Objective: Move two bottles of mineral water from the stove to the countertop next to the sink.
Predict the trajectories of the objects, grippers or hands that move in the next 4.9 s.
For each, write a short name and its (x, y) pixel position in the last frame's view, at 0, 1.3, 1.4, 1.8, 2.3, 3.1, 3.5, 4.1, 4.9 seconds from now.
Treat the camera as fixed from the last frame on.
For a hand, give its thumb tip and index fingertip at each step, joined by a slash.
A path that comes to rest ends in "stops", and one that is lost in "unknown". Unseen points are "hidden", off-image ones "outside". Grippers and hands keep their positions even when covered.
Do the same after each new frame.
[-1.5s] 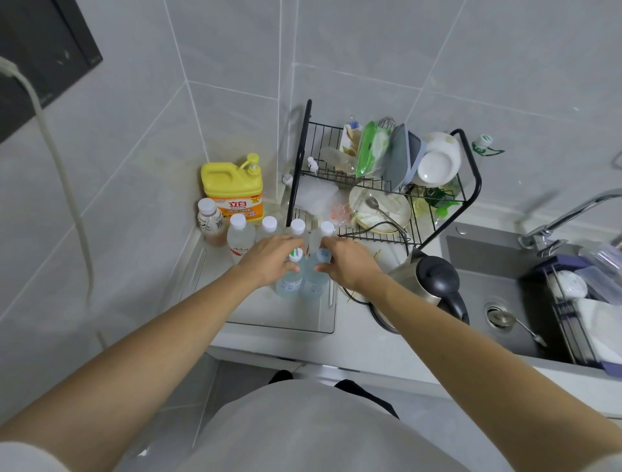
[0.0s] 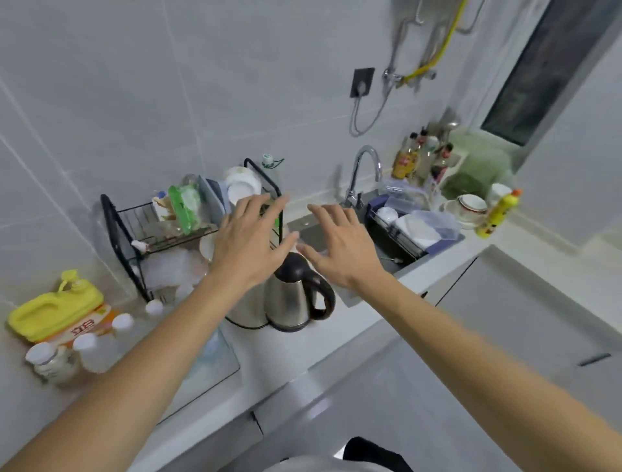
left hand: (294, 231)/(283, 195) outside outside outside outside outside outside outside outside
right hand: (298, 241)/(312, 205) outside outside outside outside outside outside outside outside

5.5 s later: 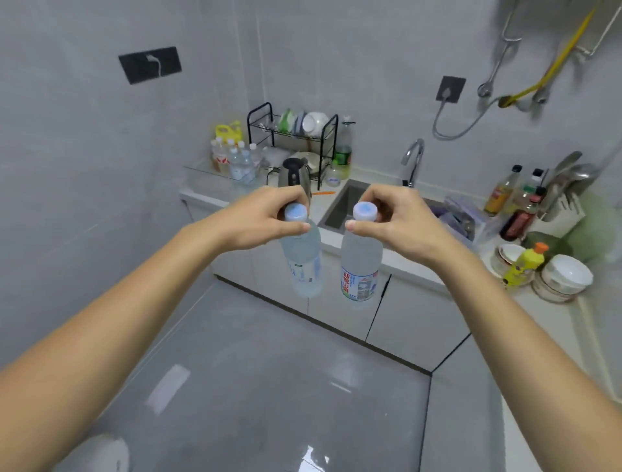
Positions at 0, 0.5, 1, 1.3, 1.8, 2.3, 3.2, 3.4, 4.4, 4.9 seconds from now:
bluish water bottle with light blue cap and pale label: (302, 253) (204, 183) (186, 144) (190, 133) (201, 131) (205, 147) (211, 153) stops
water bottle with red and blue label: (361, 258) (251, 178) (222, 147) (219, 136) (216, 129) (216, 146) (220, 152) stops
left hand: (311, 224)/(302, 218) (205, 162)/(204, 157) (182, 131)/(186, 126) (189, 122)/(192, 119) (201, 126)/(203, 120) (209, 144)/(210, 140) (213, 152)/(215, 146) stops
right hand: (345, 226)/(362, 222) (243, 154)/(255, 151) (214, 129)/(224, 127) (212, 123)/(222, 121) (209, 117)/(220, 119) (216, 140)/(223, 136) (220, 147)/(226, 145) (219, 146)/(227, 145) (228, 149)/(226, 146) (226, 153)/(228, 146)

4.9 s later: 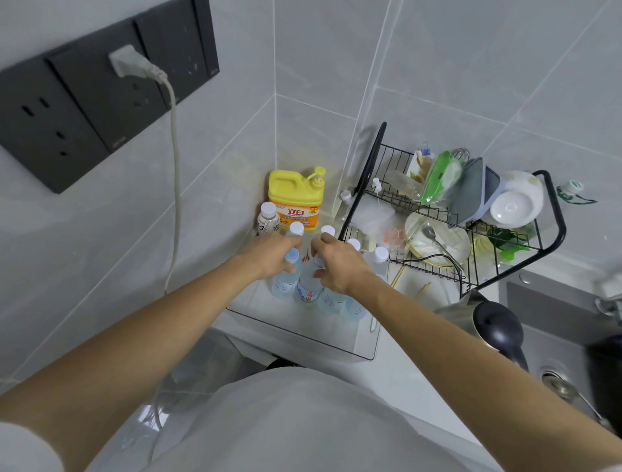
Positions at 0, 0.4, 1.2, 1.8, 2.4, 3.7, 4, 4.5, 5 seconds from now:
left hand: (293, 269)/(290, 251) (289, 269)/(290, 251) (289, 269)/(290, 251) (327, 216)/(310, 203) (550, 321)/(566, 279) unknown
right hand: (319, 274)/(319, 255) (320, 271)/(320, 255) (318, 271)/(319, 255) (337, 227)/(346, 215) (581, 357)/outside unknown

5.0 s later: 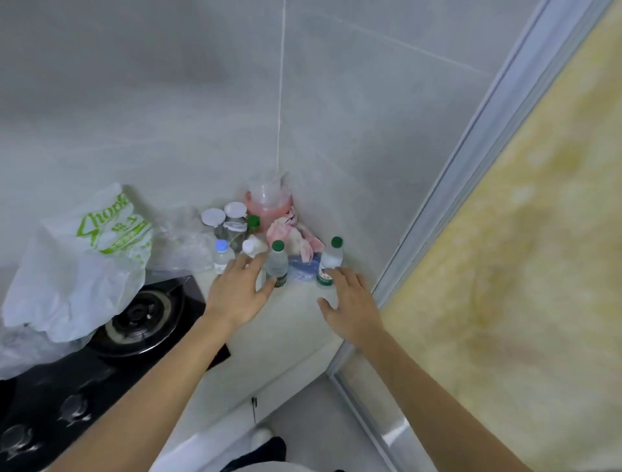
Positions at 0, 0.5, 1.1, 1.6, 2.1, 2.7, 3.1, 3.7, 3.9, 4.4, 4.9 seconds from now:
green-capped water bottle with dark green label: (277, 265) (280, 265) (281, 280) (167, 422) hidden hidden hidden hidden hidden hidden hidden
green-capped water bottle with white and green label: (330, 262) (328, 262) (326, 269) (231, 335) hidden hidden hidden hidden hidden hidden hidden
left hand: (272, 278)/(266, 253) (282, 256)/(282, 233) (282, 258)/(272, 261) (142, 391)/(128, 408) unknown
right hand: (322, 299)/(328, 272) (338, 249)/(336, 237) (324, 252)/(327, 245) (212, 322)/(223, 307) unknown

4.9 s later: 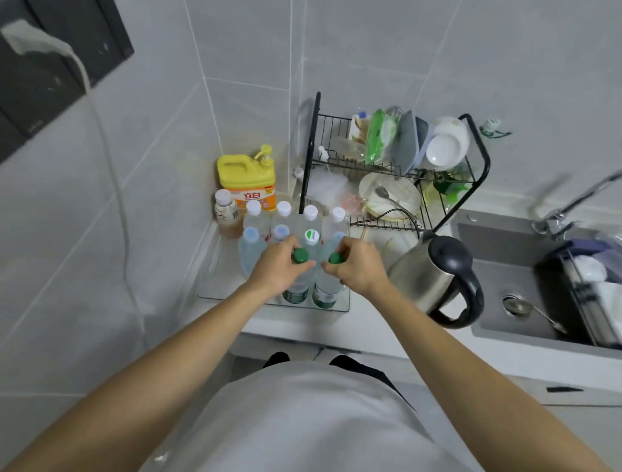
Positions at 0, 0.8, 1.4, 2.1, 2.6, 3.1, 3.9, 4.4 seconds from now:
green-capped water bottle with dark green label: (296, 280) (303, 279) (307, 279) (307, 278) (306, 278) (312, 275) hidden hidden
green-capped water bottle with white and green label: (328, 283) (329, 284) (332, 283) (331, 283) (330, 282) (340, 278) hidden hidden
left hand: (315, 261)/(296, 258) (306, 271)/(304, 263) (308, 275)/(307, 263) (307, 274)/(306, 262) (307, 274)/(306, 261) (337, 216)/(324, 186) outside unknown
right hand: (323, 267)/(339, 262) (325, 276)/(331, 261) (331, 275)/(330, 258) (332, 276)/(329, 263) (333, 277)/(332, 264) (365, 232)/(377, 203) outside unknown

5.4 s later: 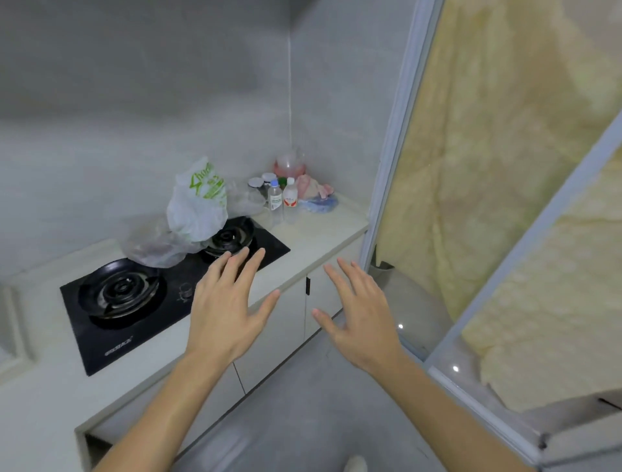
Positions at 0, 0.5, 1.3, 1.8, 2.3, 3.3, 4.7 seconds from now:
clear water bottle with blue cap and white label: (275, 198) (275, 198) (277, 194) (278, 203) (250, 178) outside hidden
white-capped water bottle with red and white label: (291, 197) (291, 197) (291, 189) (293, 196) (275, 163) outside hidden
left hand: (276, 288)/(258, 250) (297, 204)/(280, 187) (281, 180)/(274, 172) (280, 184)/(274, 182) (254, 150)/(246, 151) unknown
right hand: (316, 305)/(330, 263) (328, 204)/(331, 179) (293, 176)/(288, 168) (292, 182)/(292, 177) (271, 146)/(272, 141) outside unknown

